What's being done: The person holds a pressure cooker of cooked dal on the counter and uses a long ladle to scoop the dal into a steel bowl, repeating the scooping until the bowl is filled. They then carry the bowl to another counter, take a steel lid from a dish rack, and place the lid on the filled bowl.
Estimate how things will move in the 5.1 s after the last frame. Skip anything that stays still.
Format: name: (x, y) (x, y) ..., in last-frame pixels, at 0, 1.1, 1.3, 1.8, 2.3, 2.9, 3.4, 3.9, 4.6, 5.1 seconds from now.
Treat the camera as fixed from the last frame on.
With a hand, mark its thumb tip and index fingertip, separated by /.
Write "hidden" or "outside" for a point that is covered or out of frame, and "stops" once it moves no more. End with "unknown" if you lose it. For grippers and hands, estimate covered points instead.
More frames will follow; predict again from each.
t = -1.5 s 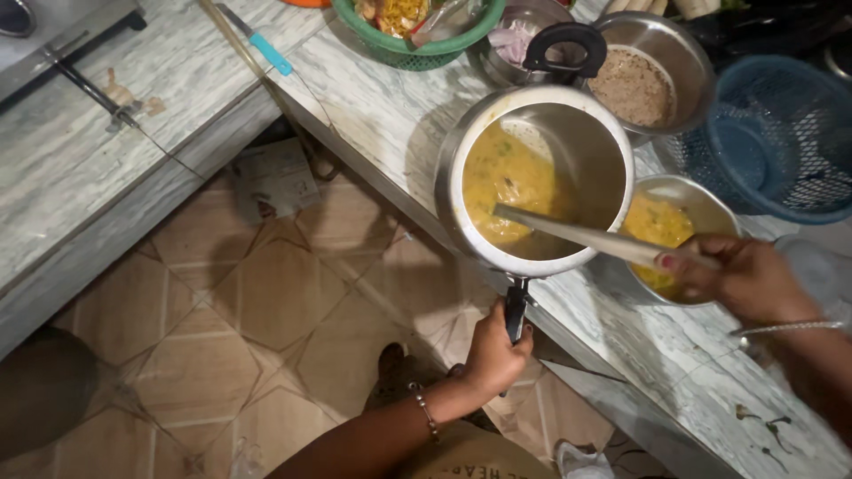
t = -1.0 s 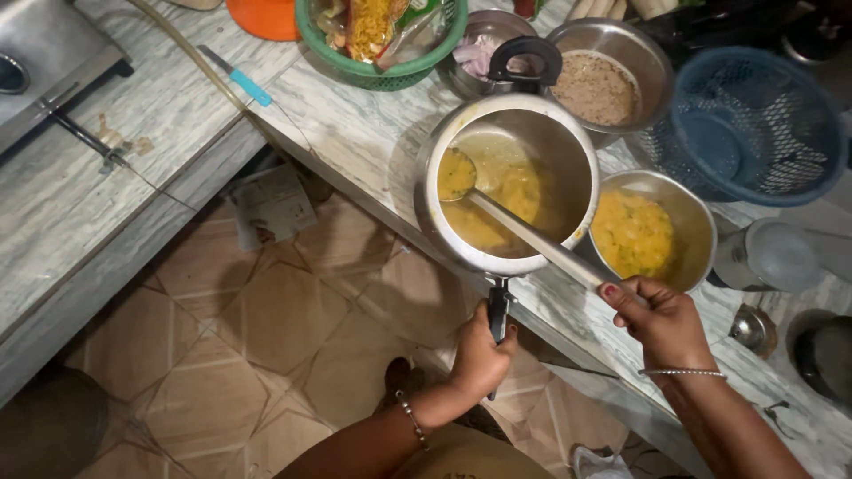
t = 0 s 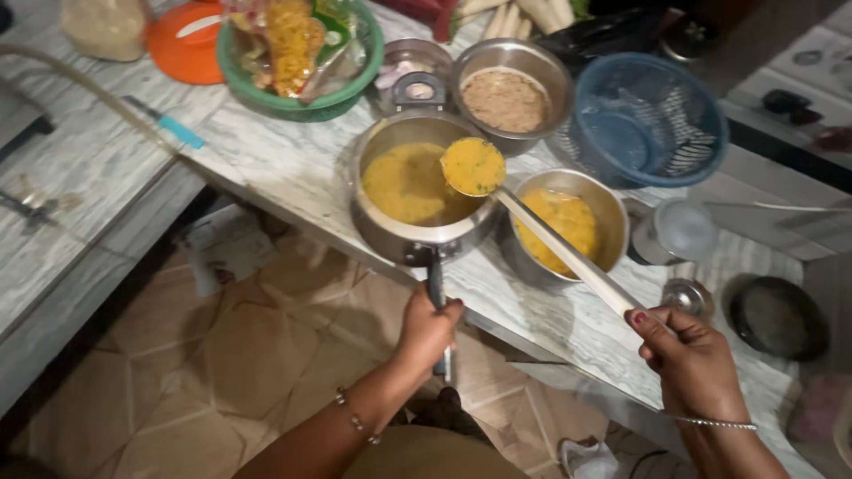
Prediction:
long steel ladle: (549, 237) (680, 277) (668, 281) (655, 288) (589, 206) (540, 162) (498, 227) (459, 213) (502, 233) (599, 260)
left hand: (460, 301)/(455, 293) (455, 305)/(449, 300) (455, 306)/(450, 303) (462, 308)/(453, 303) (466, 312)/(456, 298) (466, 317)/(454, 306) (463, 315)/(451, 306) (468, 313)/(456, 297) (477, 294)/(468, 286) (477, 296)/(467, 287)
right hand: (638, 320)/(635, 325) (740, 390)/(761, 398) (731, 388)/(753, 394) (720, 371)/(728, 378) (688, 252)/(707, 257) (589, 138)/(614, 110) (566, 246)/(573, 247) (524, 275)/(526, 275) (566, 310)/(561, 310) (659, 365)/(653, 364)

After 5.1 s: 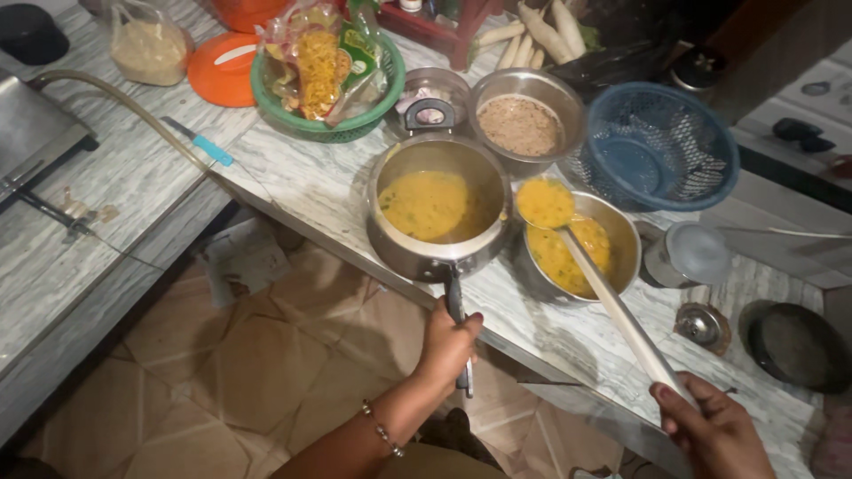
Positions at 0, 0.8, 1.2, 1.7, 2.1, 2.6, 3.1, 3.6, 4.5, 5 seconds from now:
long steel ladle: (599, 285) (639, 316) (621, 264) (535, 231) (514, 252) (472, 253) (479, 258) (536, 251) (668, 313) (662, 308)
left hand: (480, 316)/(470, 307) (478, 318)/(470, 310) (477, 322)/(469, 314) (473, 335)/(460, 312) (468, 341)/(457, 320) (467, 343)/(458, 324) (468, 339)/(461, 317) (478, 320)/(472, 310) stops
right hand: (659, 390)/(653, 389) (681, 418)/(697, 413) (693, 366)/(691, 363) (603, 261)/(621, 252) (573, 246)/(584, 245) (538, 290)/(539, 299) (556, 314)/(556, 324) (622, 340)/(615, 343) (718, 417)/(738, 421) (721, 404)/(736, 397)

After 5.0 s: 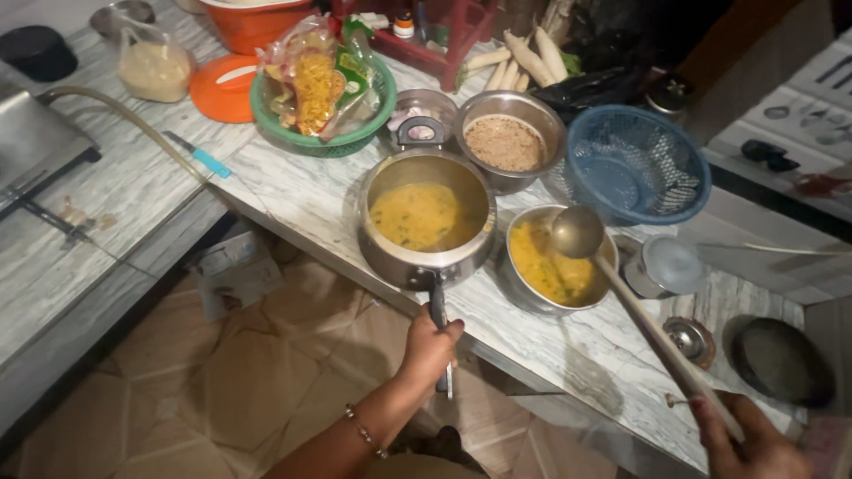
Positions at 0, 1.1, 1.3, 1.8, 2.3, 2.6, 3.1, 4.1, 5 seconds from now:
steel pressure cooker with black handles: (427, 217) (443, 227) (442, 227) (430, 226) (433, 219) (432, 218) (435, 208) (436, 208) (440, 218)
long steel ladle: (639, 314) (512, 211) (518, 227) (458, 258) (459, 255) (473, 248) (527, 254) (646, 309) (653, 313)
left hand: (461, 322)/(454, 316) (462, 351)/(450, 333) (459, 349)/(447, 337) (453, 347)/(443, 329) (464, 334)/(454, 320) (469, 322)/(457, 314) (457, 305)/(451, 300) (454, 326)/(445, 320) (445, 336)/(436, 317)
right hand: (697, 406)/(712, 399) (554, 191)/(578, 175) (557, 207)/(573, 196) (523, 286)/(524, 292) (529, 305)/(530, 313) (545, 306)/(546, 316) (605, 332)/(599, 332) (706, 414)/(718, 411) (713, 394)/(728, 393)

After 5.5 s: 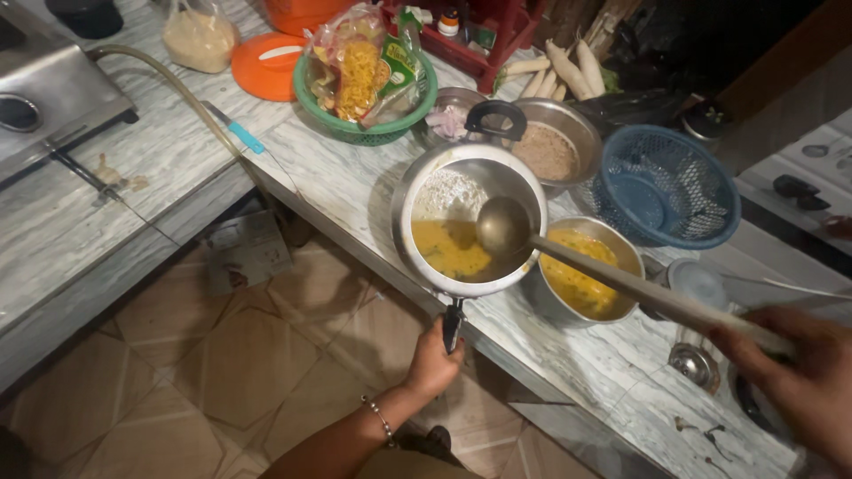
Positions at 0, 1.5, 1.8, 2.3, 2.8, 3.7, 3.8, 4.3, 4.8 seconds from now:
long steel ladle: (615, 277) (487, 278) (495, 277) (547, 286) (632, 336) (660, 356) (670, 334) (589, 253) (544, 255)
right hand: (715, 334)/(731, 337) (556, 329)/(555, 335) (569, 336)/(568, 339) (634, 372)/(627, 374) (706, 439)/(704, 447) (720, 452)/(734, 457) (737, 437)/(754, 451) (650, 290)/(674, 288) (598, 252)/(613, 239)

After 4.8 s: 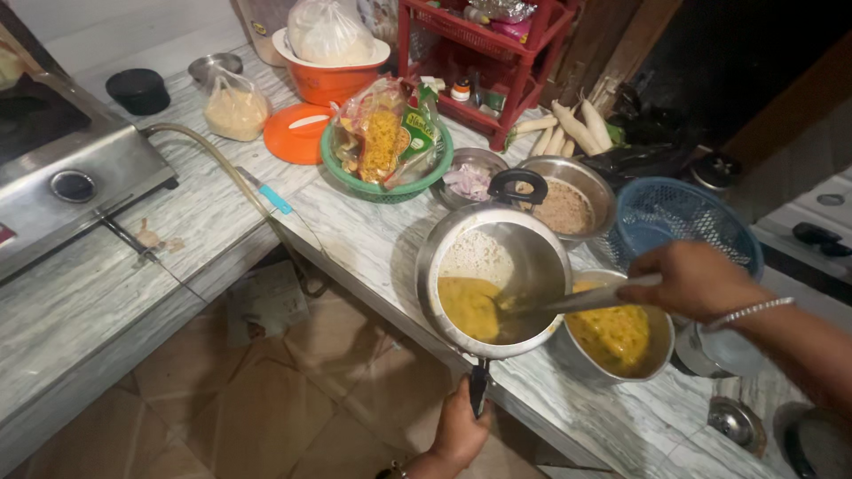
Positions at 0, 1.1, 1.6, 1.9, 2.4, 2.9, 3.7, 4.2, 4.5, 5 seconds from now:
steel pressure cooker with black handles: (495, 279) (486, 265) (479, 260) (476, 260) (479, 258) (477, 256) (482, 258) (468, 242) stops
long steel ladle: (562, 303) (526, 320) (626, 352) (682, 392) (716, 396) (705, 394) (511, 290) (503, 265) stops
left hand: (488, 401)/(478, 385) (491, 386)/(484, 373) (498, 373)/(491, 360) (501, 363)/(493, 357) (503, 361)/(492, 355) (503, 359)/(490, 351) (505, 356)/(482, 337) (578, 388)/(583, 363) (554, 333)/(551, 308) (555, 330)/(557, 319)
right hand: (617, 300)/(630, 285) (607, 392)/(605, 396) (728, 466)/(720, 471) outside outside outside (567, 307)/(549, 312) (681, 290)/(681, 288) (666, 307)/(667, 300) (649, 317)/(653, 307)

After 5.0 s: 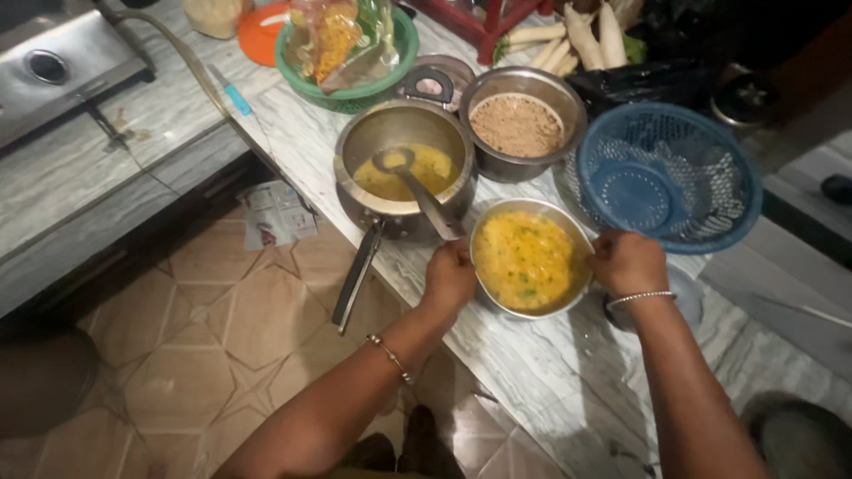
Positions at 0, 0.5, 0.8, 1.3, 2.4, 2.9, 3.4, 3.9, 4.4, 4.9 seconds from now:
steel bowl of yellow dal: (531, 258) (533, 265) (534, 284) (442, 326) outside outside outside stops
left hand: (476, 259)/(482, 248) (464, 270)/(472, 256) (457, 294)/(465, 270) (318, 364)/(329, 340) outside outside outside unknown
right hand: (590, 261)/(599, 252) (599, 266)/(609, 253) (609, 284)/(613, 270) (547, 306)/(555, 290) outside outside outside outside unknown

